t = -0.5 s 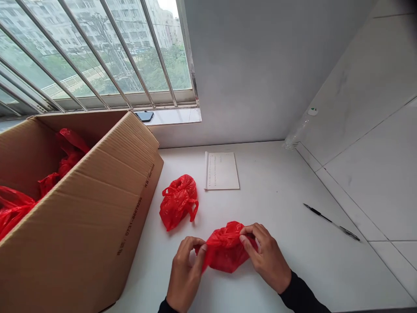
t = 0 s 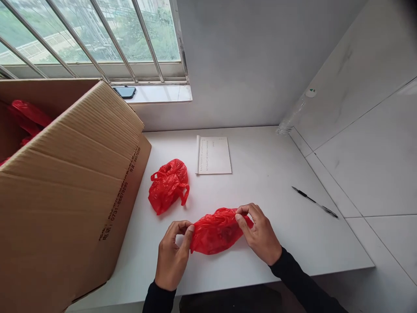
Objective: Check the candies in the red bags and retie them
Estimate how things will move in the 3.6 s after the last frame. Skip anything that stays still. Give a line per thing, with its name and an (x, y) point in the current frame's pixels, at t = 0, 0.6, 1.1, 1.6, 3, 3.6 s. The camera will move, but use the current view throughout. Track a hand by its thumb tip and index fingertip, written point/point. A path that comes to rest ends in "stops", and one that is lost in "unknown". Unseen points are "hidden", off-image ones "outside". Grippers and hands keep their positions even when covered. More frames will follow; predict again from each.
red plastic bag of candies: (217, 232) (215, 233) (215, 231) (213, 234) (230, 270) (225, 264)
left hand: (195, 229)/(195, 227) (202, 230)/(198, 214) (193, 226)/(188, 213) (164, 235)/(170, 215) (216, 260)/(199, 239) (223, 251)/(198, 249)
right hand: (238, 216)/(235, 216) (233, 223)/(229, 212) (236, 224)/(234, 207) (248, 218)/(247, 219) (259, 273)/(264, 256) outside/(227, 280)

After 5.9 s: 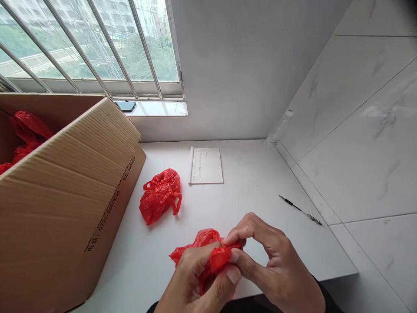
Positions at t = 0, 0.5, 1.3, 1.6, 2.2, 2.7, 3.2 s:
red plastic bag of candies: (205, 255) (210, 263) (214, 274) (214, 273) (206, 255) (197, 252) (198, 246)
right hand: (230, 256)/(226, 251) (234, 252)/(230, 252) (218, 242)/(204, 233) (220, 241)/(212, 245) (243, 226)/(234, 224) (217, 254)/(212, 233) (216, 252)/(211, 230)

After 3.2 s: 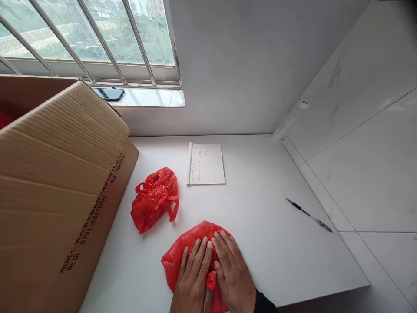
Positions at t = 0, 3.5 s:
red plastic bag of candies: (197, 259) outside
right hand: (217, 265)/(212, 241) outside

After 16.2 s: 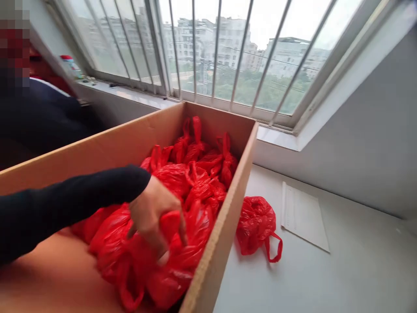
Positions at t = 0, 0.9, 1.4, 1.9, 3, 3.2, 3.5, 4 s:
red plastic bag of candies: (255, 225) (255, 225) (262, 215) (272, 240) (307, 290) outside outside outside

